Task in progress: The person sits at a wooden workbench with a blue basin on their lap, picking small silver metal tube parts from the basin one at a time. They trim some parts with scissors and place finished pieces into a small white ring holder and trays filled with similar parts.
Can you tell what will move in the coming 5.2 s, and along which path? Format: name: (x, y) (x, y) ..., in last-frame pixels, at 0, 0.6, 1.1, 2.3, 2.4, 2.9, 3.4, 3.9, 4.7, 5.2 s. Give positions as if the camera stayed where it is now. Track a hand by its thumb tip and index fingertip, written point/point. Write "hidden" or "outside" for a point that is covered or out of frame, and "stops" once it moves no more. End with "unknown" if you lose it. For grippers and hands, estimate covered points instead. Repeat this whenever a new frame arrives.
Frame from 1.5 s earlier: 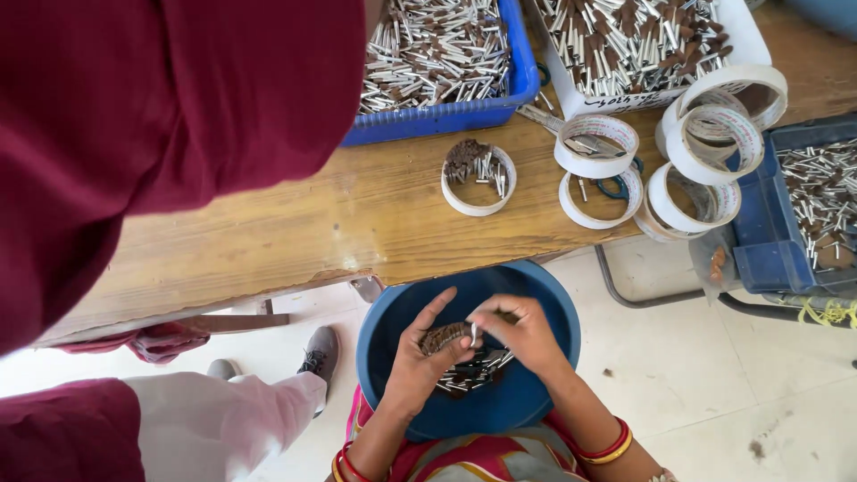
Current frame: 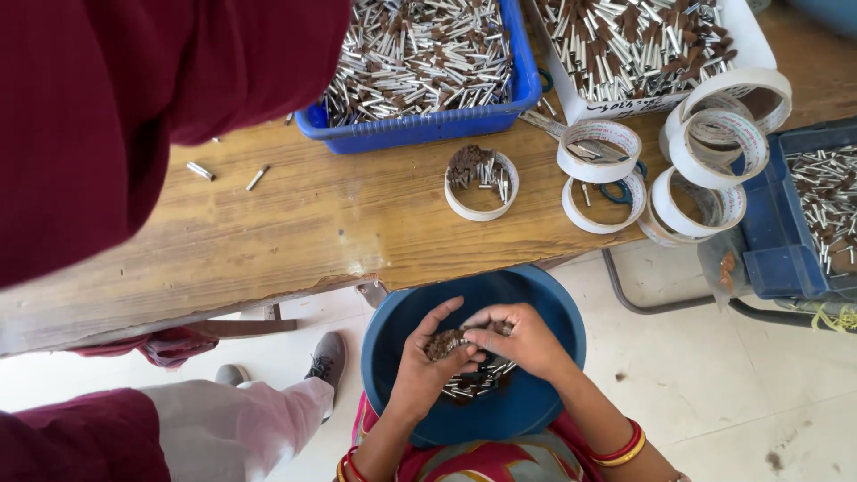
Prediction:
bunch of silver tubes with brown tips: (445, 344) (440, 344) (438, 342) (429, 336) (434, 340) (444, 346) (446, 347) (443, 346) (437, 349) (423, 356)
bunch of silver tubes with brown tips: (499, 327) (512, 310) (503, 319) (518, 287) (529, 307) (502, 328) (500, 327) (498, 329) (492, 333) (505, 337)
left hand: (471, 348)/(460, 302) (462, 346)/(452, 302) (461, 343)/(454, 305) (442, 332)/(441, 304) (443, 335)/(444, 307) (464, 346)/(457, 306) (472, 350)/(463, 304) (468, 345)/(460, 304) (464, 346)/(452, 307) (444, 351)/(442, 324)
right hand: (477, 328)/(466, 329) (482, 316)/(480, 321) (477, 316)/(472, 316) (486, 280)/(473, 275) (500, 309)/(488, 309) (482, 326)/(475, 317) (493, 309)/(488, 322) (474, 333)/(467, 328) (468, 334)/(463, 331) (484, 340)/(483, 343)

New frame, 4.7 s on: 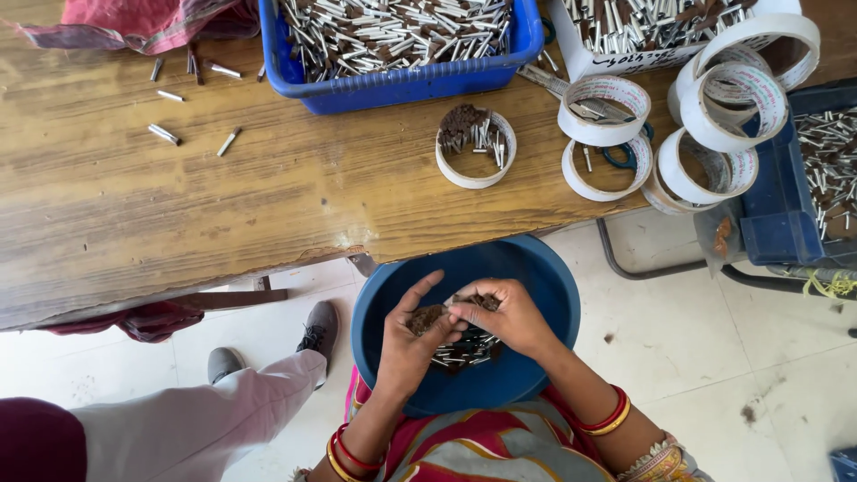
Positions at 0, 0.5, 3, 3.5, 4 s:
left hand: (454, 316)/(442, 275) (434, 321)/(432, 293) unknown
right hand: (459, 303)/(453, 300) (475, 309)/(474, 312) unknown

